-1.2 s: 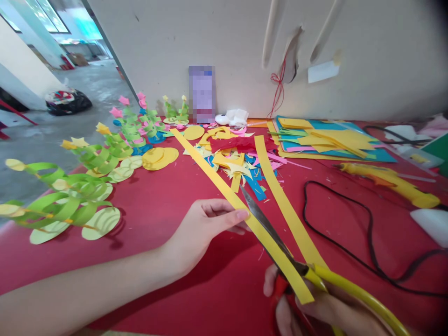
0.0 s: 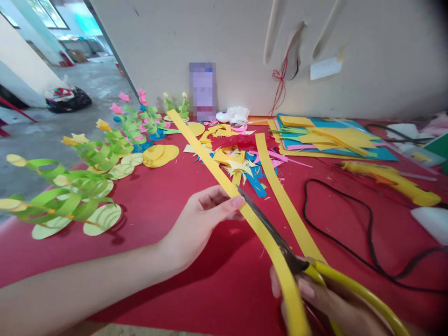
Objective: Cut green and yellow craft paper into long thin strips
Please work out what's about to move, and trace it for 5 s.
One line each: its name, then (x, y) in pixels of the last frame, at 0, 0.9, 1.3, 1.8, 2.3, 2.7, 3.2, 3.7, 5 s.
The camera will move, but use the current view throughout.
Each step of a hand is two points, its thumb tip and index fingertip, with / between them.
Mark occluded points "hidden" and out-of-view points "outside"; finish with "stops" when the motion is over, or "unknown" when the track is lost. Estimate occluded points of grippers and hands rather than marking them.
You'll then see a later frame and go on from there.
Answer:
scissors with yellow and red handles: (305, 269) (306, 270) (309, 273) (307, 271) (309, 271) (326, 238) (336, 254) (356, 291) (356, 291)
long yellow paper strip: (240, 201) (250, 215) (249, 216) (248, 211) (235, 190) (174, 133) (227, 207) (244, 223) (264, 221)
left hand: (244, 198)/(248, 198) (253, 215)/(256, 216) (256, 219)/(257, 221) (255, 214)/(255, 196) (246, 197)/(250, 192) (191, 134)/(196, 146) (240, 213)/(235, 262) (254, 234)/(250, 256) (262, 232)/(245, 245)
right hand: (289, 275)/(279, 303) (290, 266)/(274, 299) (295, 282)/(283, 306) (297, 277)/(274, 295) (292, 275)/(264, 279) (303, 241)/(301, 240) (300, 241)/(279, 226) (262, 234)/(257, 240) (289, 189)/(280, 185)

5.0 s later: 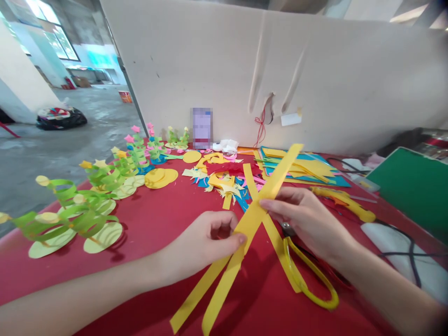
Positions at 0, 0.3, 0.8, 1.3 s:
long yellow paper strip: (248, 227) (245, 232) (224, 251) (207, 248)
left hand: (246, 235)/(235, 247) (246, 241)/(241, 249) (249, 232)/(259, 240) (248, 220)/(261, 221)
right hand: (262, 204)/(257, 202) (297, 168)/(305, 178) (255, 209)/(253, 212) (257, 219)/(250, 221)

